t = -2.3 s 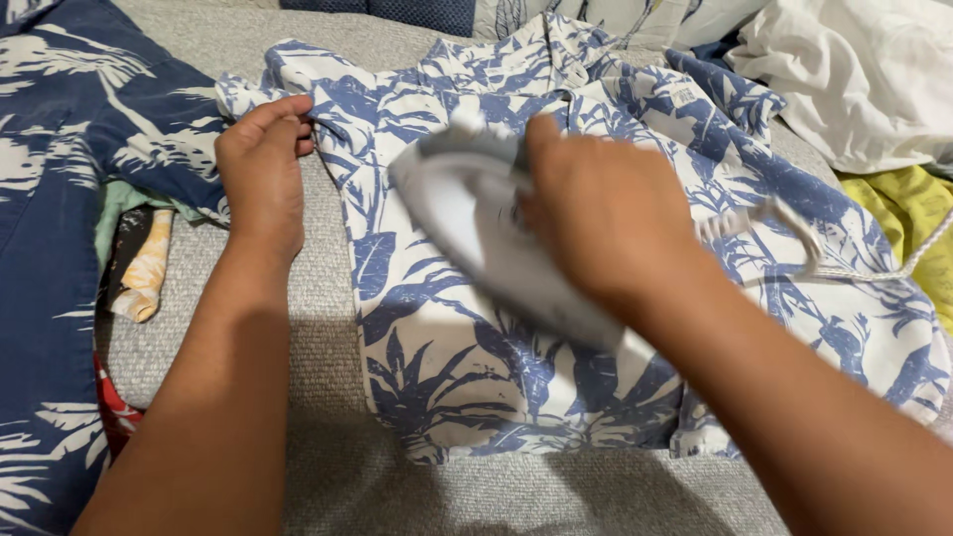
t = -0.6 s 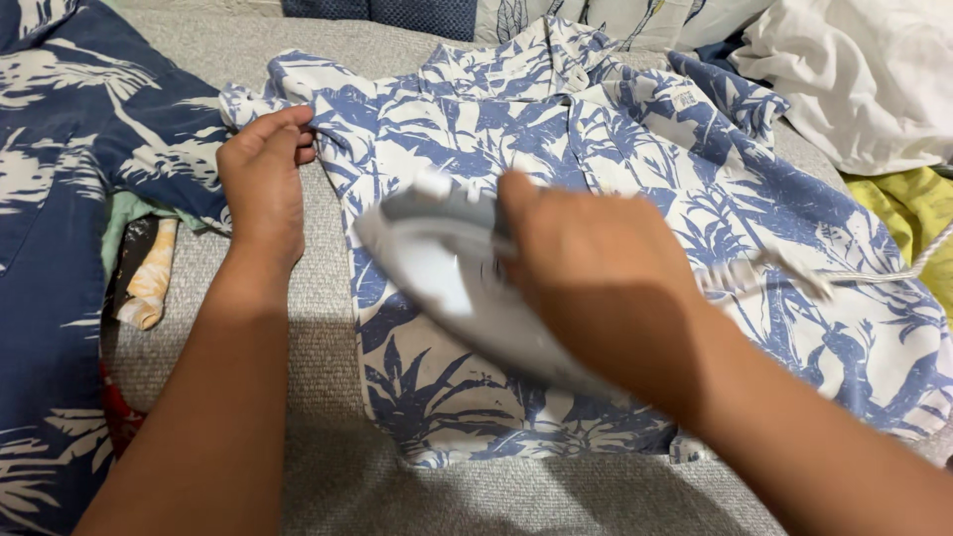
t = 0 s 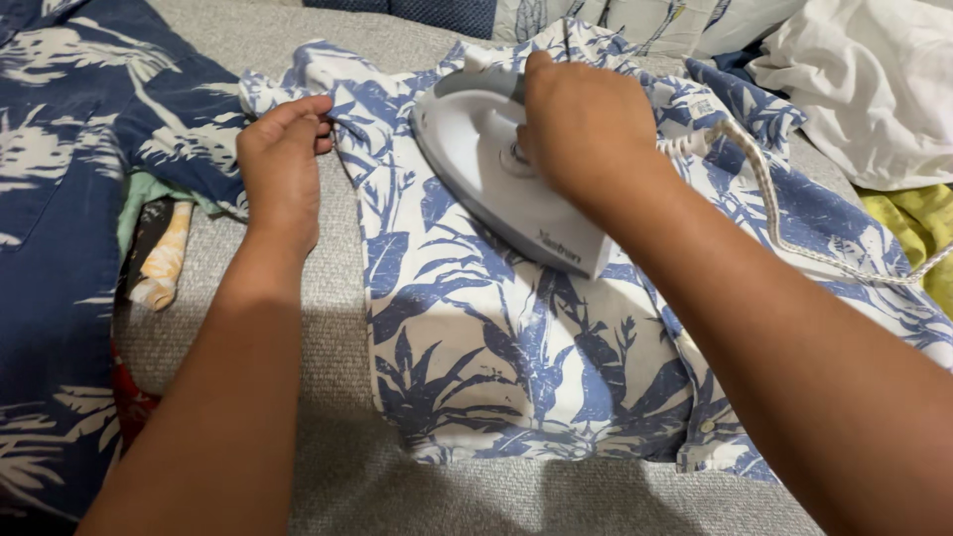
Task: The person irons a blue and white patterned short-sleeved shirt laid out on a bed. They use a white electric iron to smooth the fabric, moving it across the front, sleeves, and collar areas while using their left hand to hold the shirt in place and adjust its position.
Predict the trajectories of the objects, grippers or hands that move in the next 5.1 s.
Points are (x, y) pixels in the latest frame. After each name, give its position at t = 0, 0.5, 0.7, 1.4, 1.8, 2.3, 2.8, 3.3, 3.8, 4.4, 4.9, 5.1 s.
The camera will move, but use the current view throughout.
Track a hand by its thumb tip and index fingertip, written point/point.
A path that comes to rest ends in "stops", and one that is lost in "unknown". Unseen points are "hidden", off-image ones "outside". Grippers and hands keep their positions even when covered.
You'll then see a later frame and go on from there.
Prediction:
white and gray electric iron: (514, 167) (513, 288) (508, 346) (835, 299) outside (823, 135) (820, 52) stops
white shirt with blue leaf pattern: (625, 275) (628, 261) (622, 256) (616, 270) (616, 270) (616, 270) (616, 270) (616, 269) (579, 283) (566, 247) (595, 220) (595, 220)
left hand: (315, 117)/(332, 101) (313, 116)/(331, 102) (317, 119)/(335, 106) (485, 194)/(465, 153) (542, 231)/(495, 171) (533, 221)/(475, 167) (450, 217)/(408, 181) (386, 222)/(352, 218) (271, 223)/(249, 227) (300, 268)/(262, 261) (440, 166)/(408, 154) (557, 155)/(534, 145)
right hand: (533, 133)/(548, 90) (528, 248)/(551, 234) (538, 324)/(559, 302) (829, 263)/(878, 226) (936, 148)/outside (823, 104)/(866, 92) (844, 130)/(879, 136) (796, 244)/(829, 240) (822, 274)/(827, 269) (800, 294)/(799, 279) (823, 243)/(842, 236) (738, 156)/(753, 154)

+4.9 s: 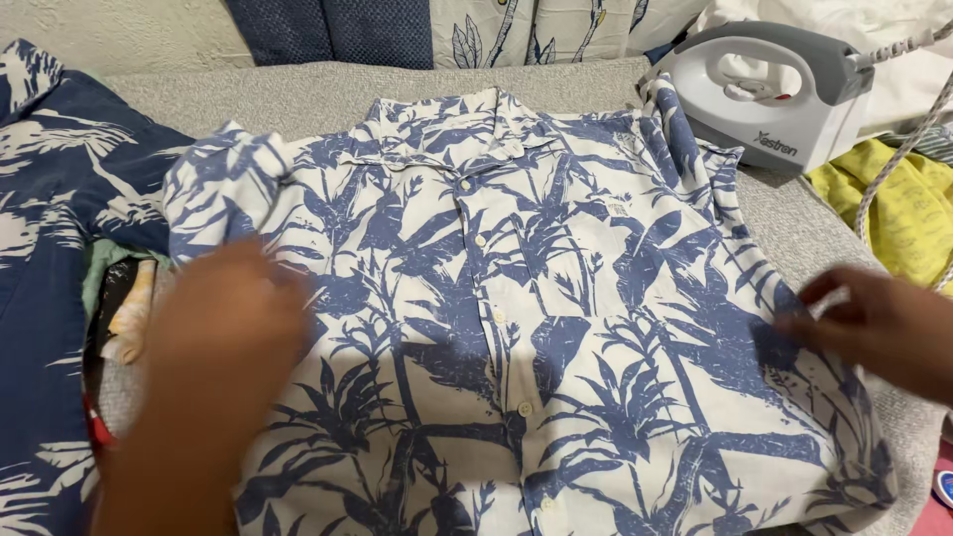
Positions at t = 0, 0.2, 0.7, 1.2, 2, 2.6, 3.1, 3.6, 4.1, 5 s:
white and gray electric iron: (762, 97) (762, 97) (762, 97) (762, 97) (762, 97) (762, 97) (767, 100) (853, 64) (715, 267) (615, 270)
left hand: (298, 314)/(261, 304) (447, 268)/(429, 252) (376, 195)/(368, 164) (274, 169)/(258, 145) (556, 231)/(529, 184) (544, 225)/(523, 184) (540, 225)/(521, 184) (514, 219)/(517, 181) (464, 195)/(489, 159) (444, 188)/(451, 160)
right hand: (787, 328)/(814, 312) (663, 244)/(685, 234) (545, 195)/(540, 158) (550, 183)/(552, 145) (558, 185)/(562, 146) (724, 88)/(753, 62) (757, 77)/(794, 62) (785, 76)/(821, 55) (714, 235)/(756, 206) (591, 228)/(650, 216)

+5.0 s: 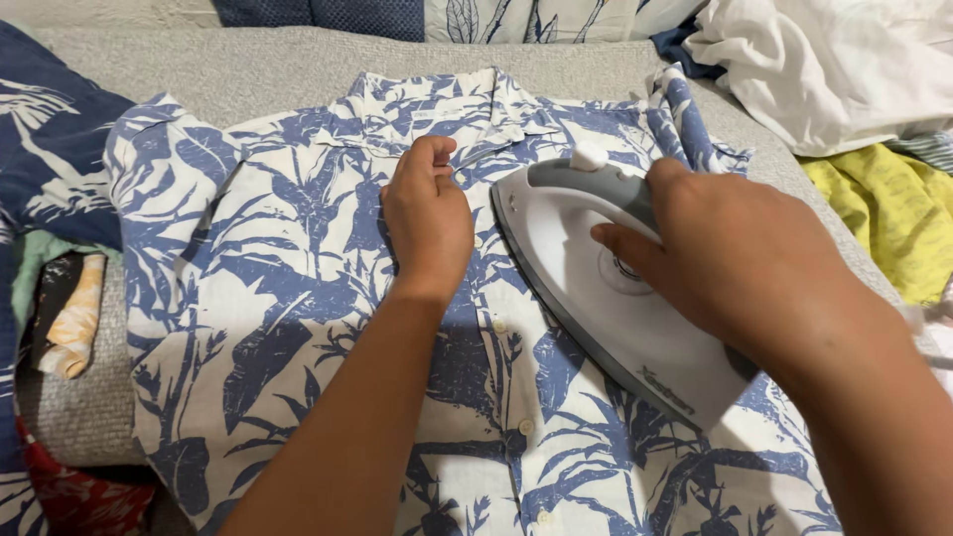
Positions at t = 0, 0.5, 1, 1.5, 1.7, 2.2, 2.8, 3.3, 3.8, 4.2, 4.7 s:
white and gray electric iron: (625, 280) (593, 246) (636, 211) (638, 148) (669, 195) (663, 196) (666, 230) (609, 187) (587, 198) (606, 266) (574, 206)
left hand: (441, 179)/(450, 150) (437, 184)/(448, 150) (466, 181)/(469, 170) (477, 197)/(472, 171) (482, 197)/(475, 174) (479, 207)/(475, 197) (474, 195)/(464, 151) (474, 202)/(474, 163) (470, 202)/(463, 150) (448, 192)/(458, 147) (441, 185)/(458, 151)
right hand: (605, 237)/(667, 225) (568, 199)/(622, 189) (619, 164)/(678, 160) (612, 104)/(650, 96) (647, 153)/(704, 157) (643, 153)/(698, 163) (648, 183)/(691, 184) (592, 143)/(648, 128) (572, 153)/(622, 134) (592, 223)/(646, 208) (557, 162)/(600, 139)

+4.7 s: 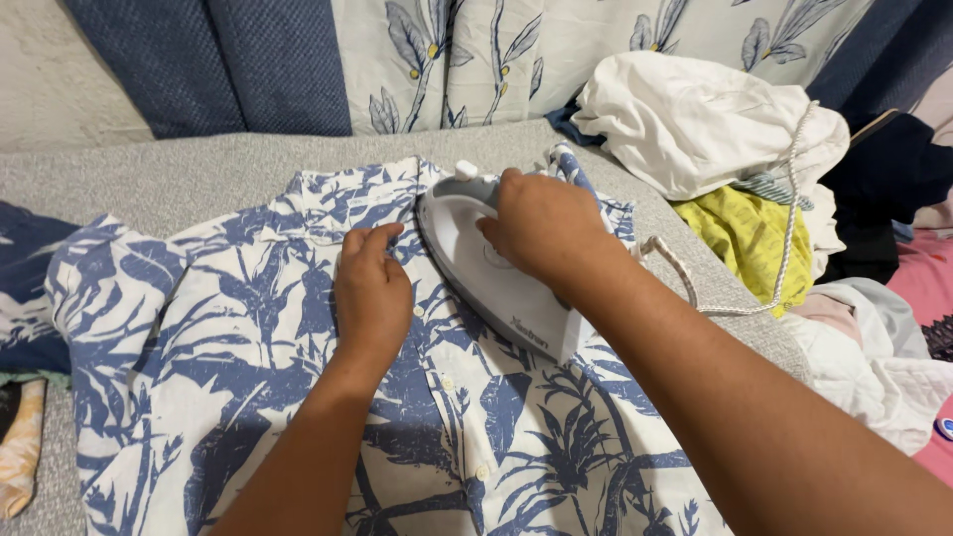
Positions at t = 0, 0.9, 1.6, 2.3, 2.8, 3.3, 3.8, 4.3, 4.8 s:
white and gray electric iron: (503, 265) (500, 264) (540, 299) (578, 274) (564, 271) (541, 216) (562, 324) (511, 274) (563, 289)
left hand: (386, 260)/(398, 229) (390, 266)/(398, 237) (392, 264)/(402, 240) (390, 263)/(404, 245) (389, 263)/(403, 243) (393, 269)/(404, 247) (391, 263)/(398, 236) (390, 263)/(396, 235) (419, 264)/(411, 239)
right hand: (484, 230)/(516, 206) (480, 227)/(512, 206) (518, 256)/(555, 248) (548, 239)/(588, 242) (539, 231)/(580, 233) (512, 184)/(548, 185) (534, 292)/(580, 274) (483, 241)/(522, 216) (543, 253)/(579, 246)

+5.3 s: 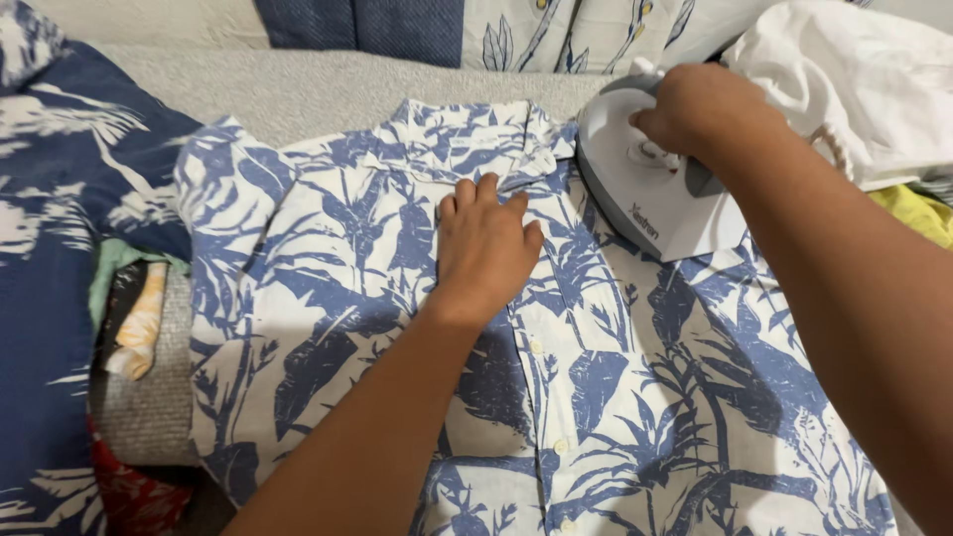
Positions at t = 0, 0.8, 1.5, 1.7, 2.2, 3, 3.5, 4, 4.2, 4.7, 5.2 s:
white and gray electric iron: (658, 167) (812, 373) (747, 344) (726, 328) (694, 311) (646, 219) (649, 162) (704, 256) (718, 268) (666, 181) (711, 279)
left hand: (534, 225)/(523, 195) (593, 270)/(564, 212) (565, 287)/(538, 235) (541, 301)/(522, 250) (540, 306)/(514, 249) (536, 302)/(511, 247) (495, 264)/(461, 217) (449, 195)/(430, 171) (428, 172)/(414, 174) (394, 172)/(377, 155) (308, 178)/(289, 151)
right hand: (637, 126)/(675, 119) (795, 320)/(876, 337) (737, 294)/(804, 305) (720, 280)/(787, 283) (686, 268)/(742, 268) (631, 179)/(683, 167) (629, 123)/(668, 126) (687, 212)/(737, 223) (706, 221)/(762, 235) (645, 140)/(690, 140) (695, 233)/(751, 236)

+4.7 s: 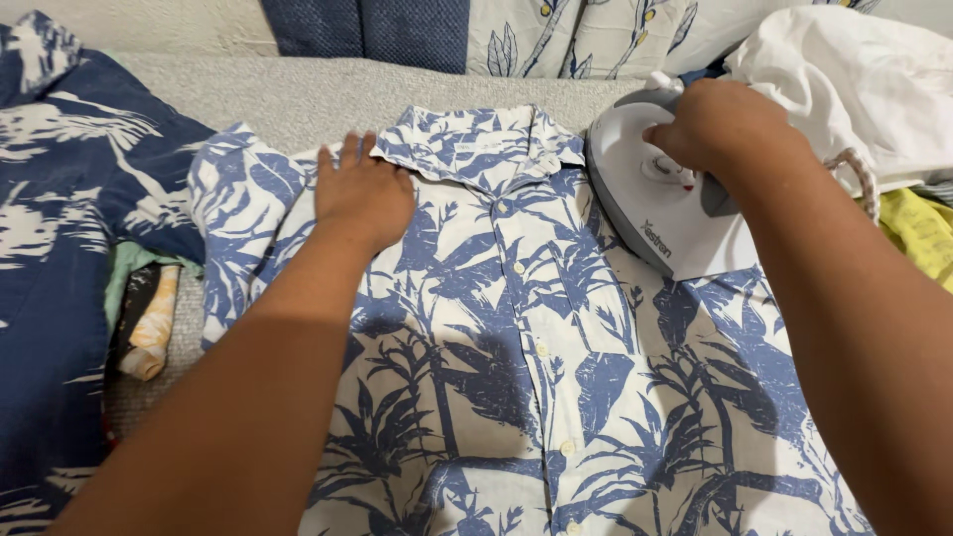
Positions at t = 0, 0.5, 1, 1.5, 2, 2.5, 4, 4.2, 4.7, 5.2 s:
white and gray electric iron: (670, 182) (715, 279) (528, 307) (453, 246) (463, 245) (748, 272) (707, 313) (694, 240) (709, 279) (713, 306)
left hand: (399, 172)/(383, 155) (314, 179)/(296, 152) (243, 153)/(260, 130) (271, 193)/(283, 168) (295, 192)/(306, 168) (465, 237)/(445, 206) (456, 227)/(411, 185) (464, 241)/(423, 196) (466, 255)/(429, 207) (465, 257)/(428, 208)
right hand: (649, 141)/(694, 141) (699, 234)/(755, 236) (525, 275)/(556, 251) (426, 188)/(462, 161) (438, 186)/(469, 153) (745, 227)/(791, 190) (707, 266)/(765, 259) (688, 192)/(727, 189) (699, 232)/(738, 219) (711, 256)/(764, 252)

